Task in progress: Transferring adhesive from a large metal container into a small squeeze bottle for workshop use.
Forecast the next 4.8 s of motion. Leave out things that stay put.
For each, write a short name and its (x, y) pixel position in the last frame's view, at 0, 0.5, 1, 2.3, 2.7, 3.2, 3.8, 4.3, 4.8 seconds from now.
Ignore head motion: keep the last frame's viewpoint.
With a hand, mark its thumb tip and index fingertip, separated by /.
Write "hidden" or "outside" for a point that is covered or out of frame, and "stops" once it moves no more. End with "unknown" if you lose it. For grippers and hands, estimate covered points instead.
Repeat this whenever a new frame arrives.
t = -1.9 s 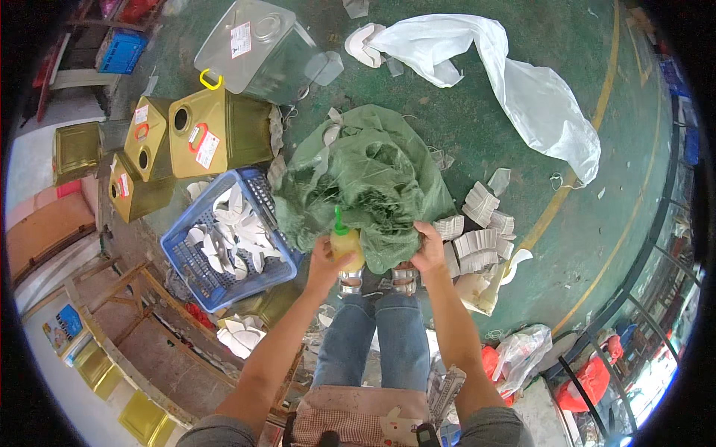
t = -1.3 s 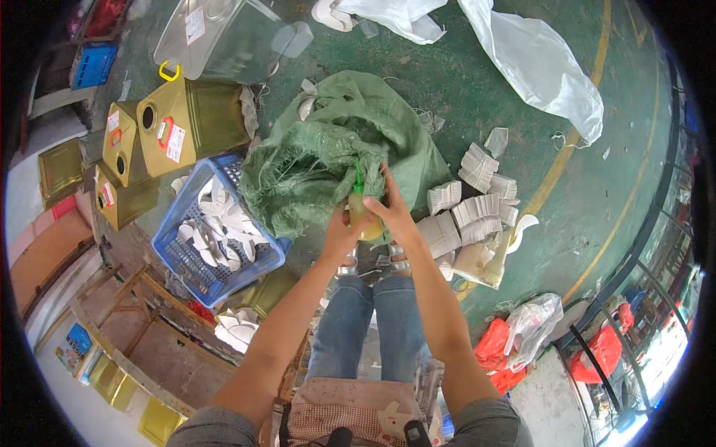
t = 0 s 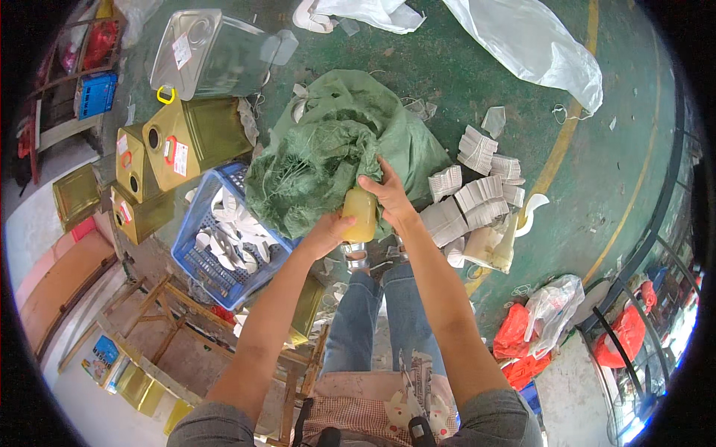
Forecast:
yellow squeeze bottle with green nozzle: (359, 213) (349, 223) (358, 217) (357, 223) (337, 272) (254, 343) (686, 295) hidden hidden
green woven sack: (345, 151) (348, 151) (351, 151) (388, 157) (388, 157) (388, 157) (388, 157) hidden hidden
large whitish plastic glue jug: (491, 244) (491, 244) (491, 244) (484, 244) (484, 260) (460, 371) (564, 329) (629, 283) (681, 192)
left hand: (353, 216)/(360, 213) (335, 219)/(355, 228) (362, 237)/(342, 216) (363, 242)/(347, 219) (334, 286)/(322, 271) (261, 358)/(254, 336) unknown
right hand: (359, 178)/(370, 156) (398, 160)/(386, 158) (389, 159)/(394, 151) (498, 230)/(511, 226) (489, 266)/(501, 266) (498, 391)/(496, 386) (603, 377)/(605, 371) (644, 309)/(642, 305) unknown

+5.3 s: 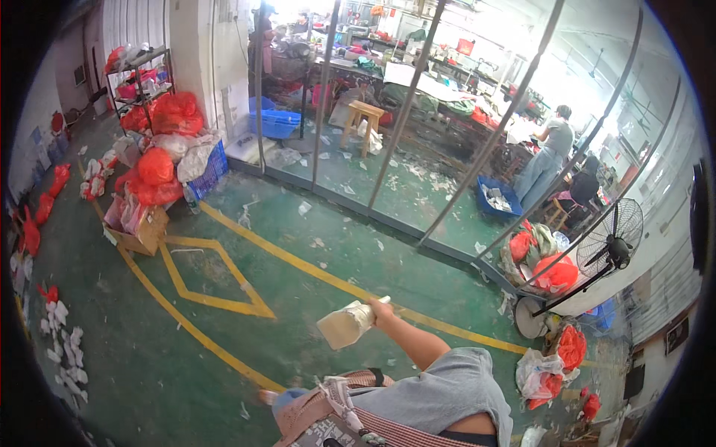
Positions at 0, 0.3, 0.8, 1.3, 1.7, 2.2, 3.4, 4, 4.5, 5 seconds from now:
yellow squeeze bottle with green nozzle: (199, 444) (118, 394) (56, 270) (31, 272) (33, 208) (23, 211) (35, 166) (71, 112) (86, 100) (112, 75)
large whitish plastic glue jug: (347, 324) (274, 300) (149, 252) (101, 206) (89, 191) (73, 175) (65, 146) (79, 125) (97, 108) (118, 88)
left hand: (211, 413)/(204, 409) (123, 395)/(119, 393) (53, 274)/(56, 274) (31, 271)/(32, 274) (31, 209)/(32, 211) (23, 210)/(24, 213) (37, 167)/(35, 167) (69, 113)/(71, 112) (85, 99)/(87, 100) (110, 76)/(114, 75)
right hand: (366, 300)/(370, 305) (293, 277)/(291, 281) (162, 237)/(164, 241) (107, 193)/(107, 197) (95, 177)/(96, 181) (78, 165)/(79, 168) (70, 142)/(70, 143) (81, 124)/(82, 126) (100, 108)/(101, 109) (122, 86)/(122, 89)

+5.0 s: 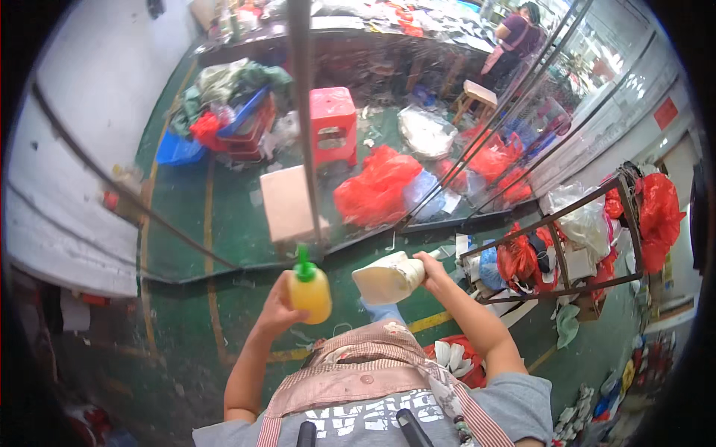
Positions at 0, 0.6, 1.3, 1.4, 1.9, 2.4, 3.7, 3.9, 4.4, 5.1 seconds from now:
yellow squeeze bottle with green nozzle: (309, 292) (447, 112) (318, 48) (326, 43) (356, 38) (370, 52) (364, 82) (378, 72) (415, 48) (369, 13)
large whitish plastic glue jug: (387, 278) (431, 170) (463, 141) (461, 138) (429, 77) (397, 32) (396, 24) stops
red plastic bag: (376, 188) (376, 188) (376, 188) (376, 188) (376, 188) (376, 188) (387, 176) (423, 191) (485, 205) (485, 205)
clear plastic door curtain: (308, 156) (400, 126) (278, 172) (275, 165) hidden hidden hidden hidden hidden hidden
left hand: (312, 312)/(305, 274) (444, 118)/(439, 109) (324, 45)/(308, 47) (331, 40)/(315, 42) (361, 34)/(346, 40) (376, 46)/(359, 55) (369, 74)/(362, 91) (383, 64)/(372, 77) (417, 43)/(410, 50) (373, 11)/(363, 14)
right hand: (415, 255)/(414, 258) (439, 151)/(439, 156) (480, 140)/(480, 148) (479, 137)/(479, 146) (441, 72)/(442, 78) (404, 23)/(409, 30) (426, 137)/(425, 138) (467, 159)/(467, 161) (476, 139)/(473, 144) (404, 34)/(393, 35)

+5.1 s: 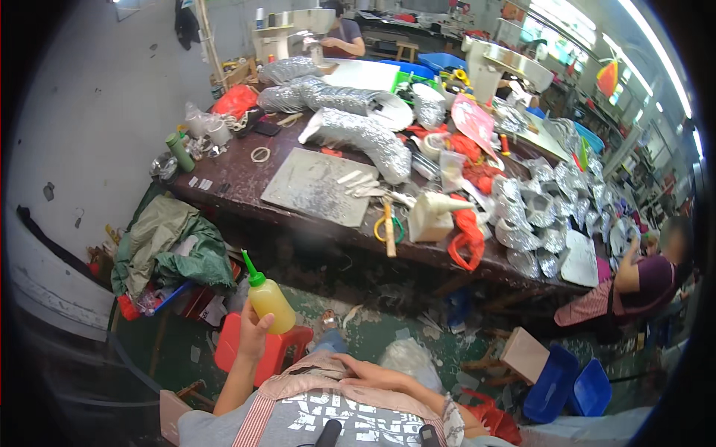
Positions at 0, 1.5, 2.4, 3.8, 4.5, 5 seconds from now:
yellow squeeze bottle with green nozzle: (270, 304) (257, 124) (265, 112) (323, 126) (322, 159) (323, 161)
left hand: (272, 316)/(265, 289) (261, 136)/(260, 131) (266, 120)/(265, 117) (304, 140)/(310, 130) (319, 172)/(317, 164) (276, 171)/(278, 158)
right hand: (343, 384)/(333, 355) (277, 152)/(285, 145) (271, 125)/(286, 123) (324, 133)/(327, 137) (314, 170)/(335, 164) (314, 207)/(330, 197)

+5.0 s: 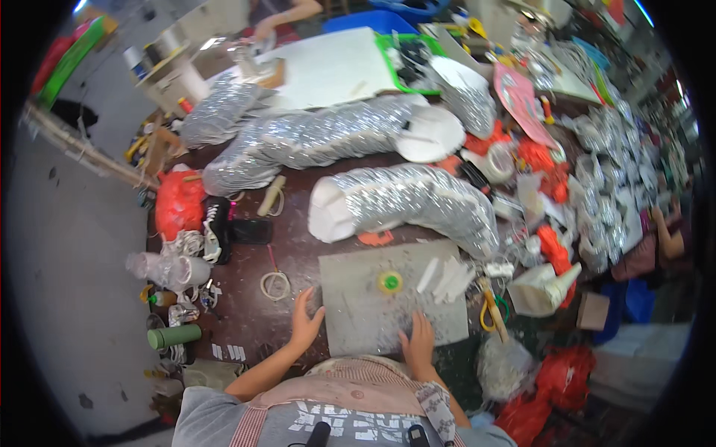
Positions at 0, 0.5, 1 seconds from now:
left hand: (322, 311)/(311, 290) (222, 180)/(204, 167) (197, 131)/(212, 135)
right hand: (401, 334)/(415, 314) (428, 149)/(426, 111) (228, 98)/(243, 89)

